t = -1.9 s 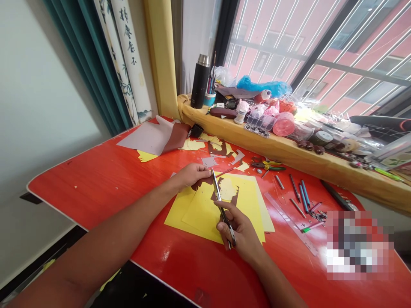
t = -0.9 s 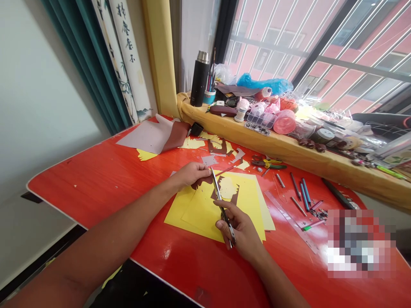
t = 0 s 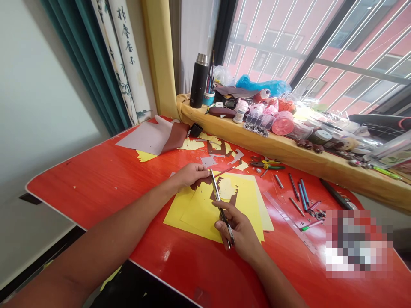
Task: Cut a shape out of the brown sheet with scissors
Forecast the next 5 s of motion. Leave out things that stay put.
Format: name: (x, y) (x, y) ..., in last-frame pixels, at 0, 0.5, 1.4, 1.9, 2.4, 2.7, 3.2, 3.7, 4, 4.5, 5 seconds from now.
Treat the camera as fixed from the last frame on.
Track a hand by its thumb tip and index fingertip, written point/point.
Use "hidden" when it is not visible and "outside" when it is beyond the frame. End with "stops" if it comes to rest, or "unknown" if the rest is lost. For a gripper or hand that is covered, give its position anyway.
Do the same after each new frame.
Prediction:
metal scissors with black handles: (221, 211) (221, 211) (232, 200) (258, 200) (271, 209) (273, 210) (276, 215) stops
brown cut-out shape with jagged edges: (202, 181) (202, 182) (203, 179) (206, 179) (210, 176) (212, 177) (213, 177) (214, 183) (215, 184) (217, 184) (221, 183)
left hand: (214, 174)/(208, 178) (214, 173)/(208, 178) (216, 169)/(208, 173) (212, 167)/(211, 170) (209, 168)/(214, 167) (210, 168)/(215, 168) (210, 170)/(213, 168) (214, 174)/(214, 172) (215, 177)/(214, 175) (215, 172)/(216, 173) (217, 172)/(219, 173)
right hand: (211, 219)/(210, 206) (211, 218)/(210, 207) (221, 206)/(221, 197) (248, 195)/(249, 194) (265, 216)/(265, 208) (267, 218)/(266, 208) (282, 230)/(268, 216) (236, 219)/(236, 222) (238, 217)/(237, 218) (234, 195)/(232, 201) (225, 190)/(227, 203)

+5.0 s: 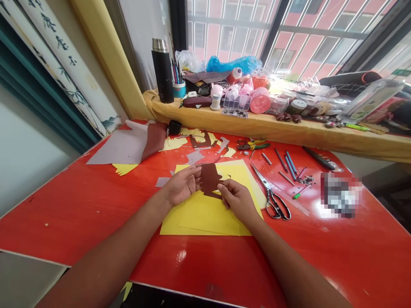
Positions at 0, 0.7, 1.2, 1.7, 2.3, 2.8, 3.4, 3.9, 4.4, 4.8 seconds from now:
brown cut-out shape with jagged edges: (209, 177) (207, 175) (206, 179) (178, 175) (175, 178) stops
brown frame-shaped offcut: (215, 193) (215, 194) (213, 193) (218, 193) (227, 195) (224, 186) (215, 176) (215, 176) (220, 178) (220, 170)
small pale yellow paper template: (218, 183) (218, 183) (218, 183) (218, 183) (224, 184) (224, 176) (227, 171) (213, 128) (210, 141) (210, 141)
left hand: (204, 167)/(205, 167) (203, 170)/(202, 168) (208, 172)/(206, 170) (183, 167)/(180, 170) (219, 188)/(220, 182) (223, 176)/(220, 179) (235, 165)/(221, 166) (218, 128)/(213, 131) (214, 174)/(222, 173) (215, 169)/(217, 172)
right hand: (215, 184)/(220, 195) (220, 180)/(221, 191) (218, 184)/(219, 192) (231, 176)/(229, 182) (234, 175)/(231, 181) (237, 174)/(233, 181) (237, 174)/(232, 181) (231, 176)/(228, 182) stops

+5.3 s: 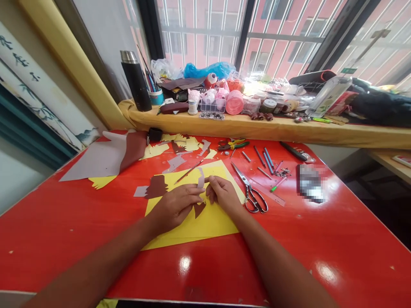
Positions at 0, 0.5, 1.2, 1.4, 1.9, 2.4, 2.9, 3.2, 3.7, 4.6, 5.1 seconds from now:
brown frame-shaped offcut: (200, 193) (186, 204) (188, 195) (187, 196) (185, 208) (193, 199) (190, 202) (192, 200) (192, 198) (190, 205) (187, 205)
left hand: (192, 198)/(204, 201) (184, 196)/(192, 179) (192, 191)/(190, 193) (191, 191)/(189, 194) (193, 197)/(191, 202) (192, 194)/(190, 197) (187, 221)/(187, 213) (192, 218)/(190, 219) (183, 208)/(187, 210) (187, 205)/(185, 204) (187, 195)/(188, 192)
right hand: (208, 174)/(203, 185) (201, 181)/(201, 184) (198, 184)/(197, 185) (196, 186)/(197, 187) (201, 180)/(201, 182) (207, 177)/(207, 180) (206, 178)/(206, 181) (204, 180)/(203, 183) (203, 185)/(200, 187) (208, 178)/(206, 182) (206, 182)/(204, 186)

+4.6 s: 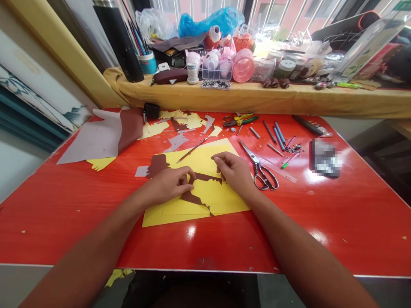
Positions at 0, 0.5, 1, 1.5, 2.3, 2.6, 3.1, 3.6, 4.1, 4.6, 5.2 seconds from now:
brown cut-out shape with jagged edges: (158, 165) (158, 165) (158, 165) (158, 165) (158, 165) (158, 165) (158, 165) (158, 165) (158, 165) (151, 166) (145, 168)
brown frame-shaped offcut: (196, 185) (193, 185) (193, 186) (197, 177) (194, 171) (195, 169) (193, 166) (188, 112) (178, 124) stops
left hand: (193, 185)/(191, 184) (192, 176)/(193, 172) (193, 174)/(191, 176) (201, 178)/(200, 172) (196, 167)/(191, 171) (192, 164)/(190, 168) (190, 158)/(190, 168) (193, 101)/(189, 110) (164, 153)/(163, 151) (158, 158)/(158, 160) (147, 172)/(137, 172)
right hand: (214, 157)/(212, 161) (212, 161)/(210, 165) (205, 170)/(202, 169) (204, 167)/(204, 173) (201, 170)/(205, 180) (200, 167)/(206, 178) (203, 164)/(206, 173) (202, 166)/(205, 174) (202, 170)/(204, 176) stops

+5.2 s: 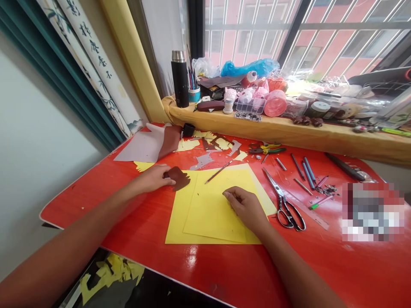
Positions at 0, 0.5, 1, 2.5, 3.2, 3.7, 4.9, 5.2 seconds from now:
brown rectangular strip with grey back: hidden (171, 161) (224, 176) (219, 203) (222, 185) stops
left hand: (177, 181)/(169, 180) (175, 154)/(166, 156) (208, 177)/(212, 178) (222, 198)/(227, 184) (217, 182)/(212, 180) stops
right hand: (224, 192)/(224, 199) (224, 193)/(223, 200) (227, 185)/(227, 196) (224, 190)/(230, 201) (228, 183)/(232, 197) (235, 178)/(239, 195) (237, 177)/(241, 198) (236, 177)/(242, 198)

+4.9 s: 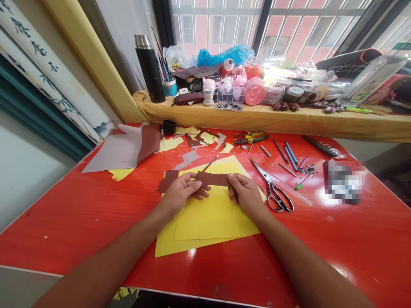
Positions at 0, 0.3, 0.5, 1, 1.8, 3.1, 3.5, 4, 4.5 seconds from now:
brown rectangular strip with grey back: (213, 179) (213, 179) (213, 179) (212, 185) (213, 188) hidden hidden hidden (219, 188)
clear plastic ruler: (294, 191) (294, 191) (294, 191) (294, 191) (294, 191) (294, 191) (296, 185) (307, 188) (237, 179)
pen with green grip: (304, 181) (304, 181) (304, 181) (304, 181) (304, 181) (304, 181) (305, 182) (326, 192) (288, 184)
left hand: (205, 181)/(200, 177) (205, 180)/(201, 179) (205, 180)/(200, 178) (201, 189)/(205, 177) (202, 190)/(206, 186) (279, 185)/(280, 183) (278, 185)/(281, 182) (291, 178)/(292, 181) (221, 180)/(219, 181)
right hand: (226, 171)/(233, 191) (225, 171)/(233, 191) (226, 172)/(232, 191) (223, 180)/(234, 194) (231, 173)/(230, 183) (296, 184)/(299, 181) (298, 184)/(300, 181) (330, 188)/(314, 182) (290, 188)/(279, 180)

